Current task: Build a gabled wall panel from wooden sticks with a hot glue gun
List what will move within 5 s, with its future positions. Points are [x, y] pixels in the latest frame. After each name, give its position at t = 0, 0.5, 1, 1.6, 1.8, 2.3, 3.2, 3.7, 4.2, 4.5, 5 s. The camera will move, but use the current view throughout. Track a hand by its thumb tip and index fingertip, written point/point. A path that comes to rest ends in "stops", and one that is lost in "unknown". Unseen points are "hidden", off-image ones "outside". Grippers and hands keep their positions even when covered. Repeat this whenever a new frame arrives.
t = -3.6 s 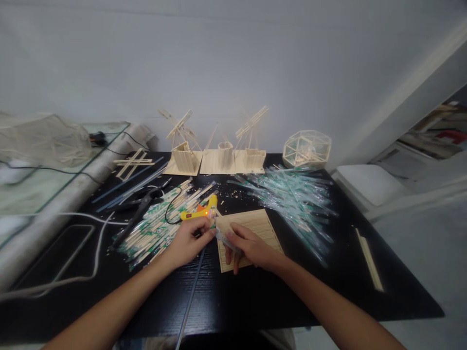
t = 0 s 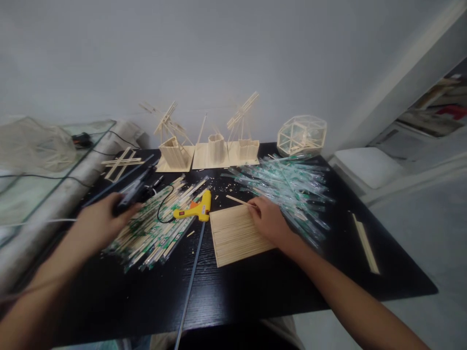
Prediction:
black cutting pliers: hidden [193, 202] [181, 190] [180, 188] [195, 195] [209, 209] [201, 206] stops
yellow hot glue gun: [198, 207] [201, 210] [192, 197] [191, 193] [184, 195] stops
thin wooden stick: [247, 204] hidden hidden [239, 203] [244, 201] [243, 213] [223, 202] stops
thin wooden stick: [249, 206] hidden hidden [240, 212] stops
right hand: [250, 206]/[246, 209] [244, 211]/[241, 212] [243, 211]/[239, 211] [247, 207]/[237, 200] [249, 207]/[238, 196] [243, 216]/[230, 202] [211, 203]/[212, 206] stops

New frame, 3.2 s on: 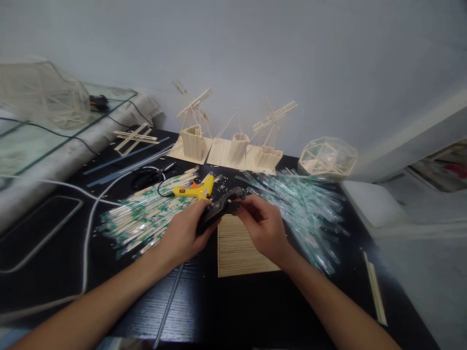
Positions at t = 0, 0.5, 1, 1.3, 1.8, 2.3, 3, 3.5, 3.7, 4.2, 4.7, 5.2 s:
black cutting pliers: [219, 207] [216, 207] [216, 207] [216, 205] [216, 205] [215, 200] [200, 192] stops
thin wooden stick: [247, 210] [246, 211] [246, 212] [246, 213] [244, 213] [244, 213] [241, 220] [233, 229] [233, 229] [235, 229] [235, 229] [252, 222]
left hand: [216, 219]/[213, 213] [211, 219]/[208, 217] [215, 220]/[206, 218] [213, 216]/[206, 219] [213, 215]/[203, 225] [212, 210]/[203, 224] [215, 211]/[210, 214] [217, 213]/[214, 214] [217, 213]/[213, 215] [217, 214]/[213, 218] [214, 208]/[205, 223] [216, 211]/[203, 228]
right hand: [234, 207]/[233, 211] [234, 206]/[235, 213] [235, 206]/[235, 214] [234, 206]/[234, 214] [233, 205]/[233, 213] [236, 199]/[230, 206] [229, 210]/[225, 209] [222, 217]/[220, 212] [222, 217]/[220, 212] [222, 218]/[220, 213] [224, 214]/[221, 213] [248, 198]/[247, 198]

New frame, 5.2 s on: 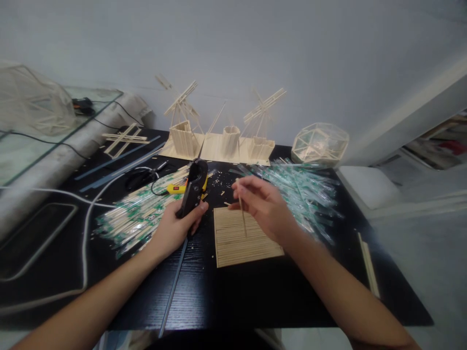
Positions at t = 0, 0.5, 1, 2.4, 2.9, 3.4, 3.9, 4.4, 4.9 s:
black cutting pliers: [193, 189] [185, 184] [184, 183] [208, 200] stops
thin wooden stick: [242, 211] [238, 185] [231, 203] [236, 204] [237, 203] [236, 205] [238, 211] stops
left hand: [209, 204]/[198, 222] [201, 196]/[204, 215] [204, 202]/[200, 201] [208, 210]/[206, 202] [210, 210]/[204, 206] [205, 205]/[193, 215] [207, 206]/[194, 219] [206, 206]/[197, 215] [207, 206]/[195, 219]
right hand: [236, 188]/[236, 189] [264, 166]/[264, 172] [248, 204]/[251, 205] [224, 199]/[226, 201] [224, 199]/[223, 199] [225, 198]/[222, 199] [226, 208]/[224, 205] stops

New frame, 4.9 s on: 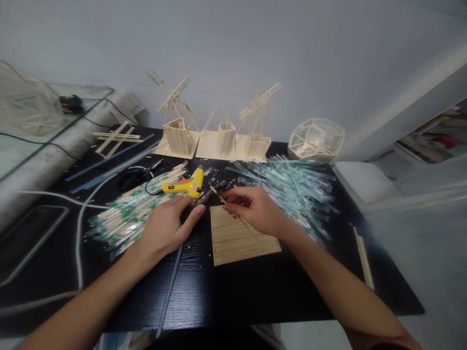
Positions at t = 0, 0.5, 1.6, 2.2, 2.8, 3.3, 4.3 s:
black cutting pliers: [203, 198] [209, 208] [201, 197] [195, 188] [195, 188] [197, 189] [203, 196]
thin wooden stick: [234, 211] hidden [279, 199] [258, 201] [247, 223] [242, 221] [242, 221]
thin wooden stick: [250, 211] [250, 211] [250, 211] [250, 211] [250, 211] [247, 209] [241, 206]
left hand: [202, 205]/[191, 218] [208, 211]/[193, 226] [203, 202]/[188, 221] [195, 194]/[187, 214] [194, 193]/[187, 211] [196, 197]/[187, 213] [200, 208]/[193, 207]
right hand: [223, 208]/[218, 202] [227, 222]/[218, 200] [272, 182]/[266, 163] [248, 188]/[244, 177] [229, 214]/[225, 212] [235, 205]/[234, 206] [221, 197]/[219, 205]

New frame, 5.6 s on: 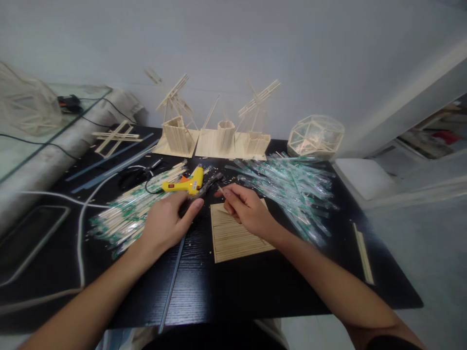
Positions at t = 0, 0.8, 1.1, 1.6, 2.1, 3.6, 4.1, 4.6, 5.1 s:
thin wooden stick: [235, 207] [239, 204] [239, 204] [240, 204] [238, 204] [240, 205] [247, 203] [252, 212] [240, 217]
left hand: [201, 200]/[191, 211] [203, 203]/[189, 209] [202, 204]/[189, 206] [203, 204]/[191, 204] [202, 204]/[189, 211] [203, 204]/[191, 208] [194, 193]/[189, 214] [201, 199]/[194, 215] [211, 209]/[207, 212]
right hand: [223, 189]/[220, 201] [222, 192]/[228, 206] [222, 192]/[230, 209] [222, 194]/[231, 209] [222, 194]/[226, 208] [223, 194]/[229, 210] [235, 196]/[228, 188] [227, 210]/[227, 213] [216, 215]/[220, 222]

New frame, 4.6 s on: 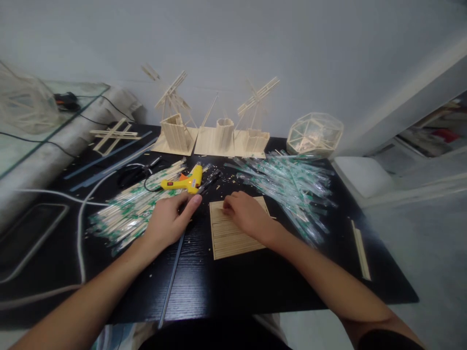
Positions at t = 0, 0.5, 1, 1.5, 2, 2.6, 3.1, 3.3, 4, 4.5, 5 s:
black cutting pliers: [201, 189] [200, 192] [199, 195] [169, 176] [183, 184] [216, 172] [229, 147] [227, 146] [211, 151] [213, 165] [211, 167]
thin wooden stick: [242, 217] [236, 218] [234, 213] [230, 181] [236, 181] [246, 196] [236, 180] [232, 179] [236, 180] [238, 183] [236, 184]
thin wooden stick: [250, 209] [238, 215] [235, 211] [228, 179] [233, 179] [234, 194] [229, 181] [228, 180] [228, 180] stops
left hand: [200, 196]/[193, 213] [209, 207]/[205, 209] [208, 206]/[199, 214] [195, 188]/[187, 205] [201, 198]/[194, 214] [230, 190]/[225, 186] [234, 168]/[229, 169] [232, 169]/[228, 170] [210, 167]/[204, 159] [210, 177]/[202, 163] [203, 180]/[195, 170]
right hand: [226, 208]/[226, 211] [214, 213]/[219, 219] [221, 213]/[222, 216] [242, 174]/[244, 175] [246, 164]/[237, 169] [229, 194]/[229, 202] [227, 179]/[227, 187] [223, 185]/[225, 190] [224, 186]/[223, 191] stops

